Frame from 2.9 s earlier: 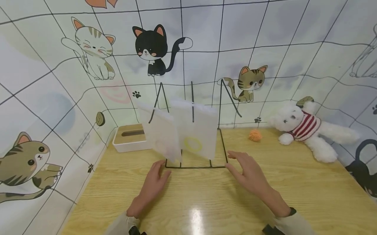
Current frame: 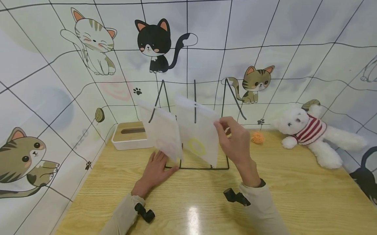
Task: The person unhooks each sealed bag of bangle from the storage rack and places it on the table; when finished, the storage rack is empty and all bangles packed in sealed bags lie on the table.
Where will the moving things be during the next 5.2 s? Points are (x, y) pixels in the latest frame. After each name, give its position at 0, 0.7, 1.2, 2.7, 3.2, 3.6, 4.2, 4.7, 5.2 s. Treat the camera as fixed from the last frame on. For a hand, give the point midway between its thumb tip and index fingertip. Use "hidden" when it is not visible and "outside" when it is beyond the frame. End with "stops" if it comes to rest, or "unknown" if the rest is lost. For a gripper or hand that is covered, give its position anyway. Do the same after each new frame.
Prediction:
sealed bag with yellow bangle: (198, 133) (197, 134) (198, 139) (205, 147) (207, 149) (212, 150) (217, 150) (225, 157) (253, 168)
right hand: (219, 124) (218, 126) (222, 125) (225, 128) (227, 127) (237, 124) (247, 127) (253, 131) (279, 142)

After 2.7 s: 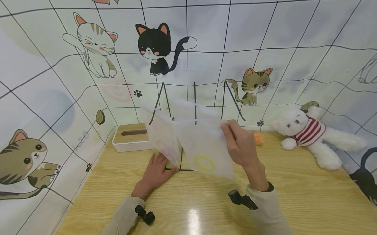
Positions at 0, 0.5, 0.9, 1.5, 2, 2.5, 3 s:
sealed bag with yellow bangle: (204, 148) (206, 150) (212, 151) (216, 151) (225, 157) (252, 168) (273, 169)
right hand: (225, 128) (227, 128) (236, 125) (246, 127) (252, 132) (278, 143) (299, 142)

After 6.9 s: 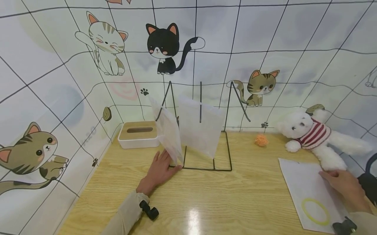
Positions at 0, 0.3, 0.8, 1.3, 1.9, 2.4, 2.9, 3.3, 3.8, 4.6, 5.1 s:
right hand: (331, 180) (333, 181) (330, 173) (299, 161) (261, 151) (240, 139) (233, 125) (228, 124) (223, 125) (219, 126) (222, 129)

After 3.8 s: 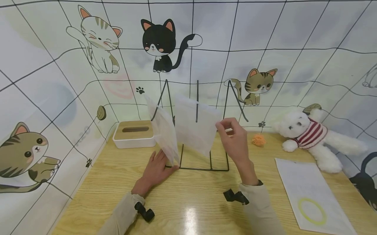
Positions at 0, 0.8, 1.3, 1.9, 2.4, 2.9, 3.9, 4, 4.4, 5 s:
sealed bag with pale white bangle: (197, 128) (197, 131) (197, 133) (197, 137) (200, 142) (203, 145) (207, 148) (208, 149) (215, 160) (247, 175)
right hand: (220, 124) (216, 126) (219, 129) (219, 129) (224, 129) (227, 130) (231, 130) (233, 130) (238, 141) (271, 152)

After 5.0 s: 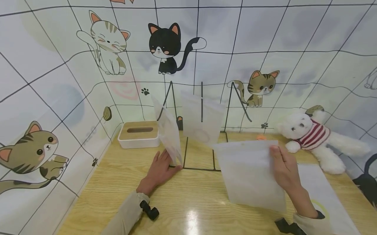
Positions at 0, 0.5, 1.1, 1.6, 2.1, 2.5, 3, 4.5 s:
sealed bag with pale white bangle: (251, 174) (270, 180) (269, 178) (263, 179) (260, 183) (260, 179) (261, 177) (258, 178)
right hand: (274, 151) (297, 156) (289, 151) (277, 151) (274, 158) (274, 158) (274, 159) (268, 153)

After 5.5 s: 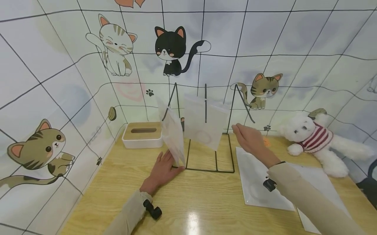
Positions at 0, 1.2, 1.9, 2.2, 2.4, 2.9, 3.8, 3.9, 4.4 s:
sealed bag with pink bangle: (206, 122) (204, 124) (206, 132) (206, 136) (206, 139) (208, 144) (216, 161) (217, 163) (216, 184)
right hand: (239, 132) (225, 113) (227, 116) (228, 119) (228, 121) (230, 127) (242, 145) (243, 149) (244, 165)

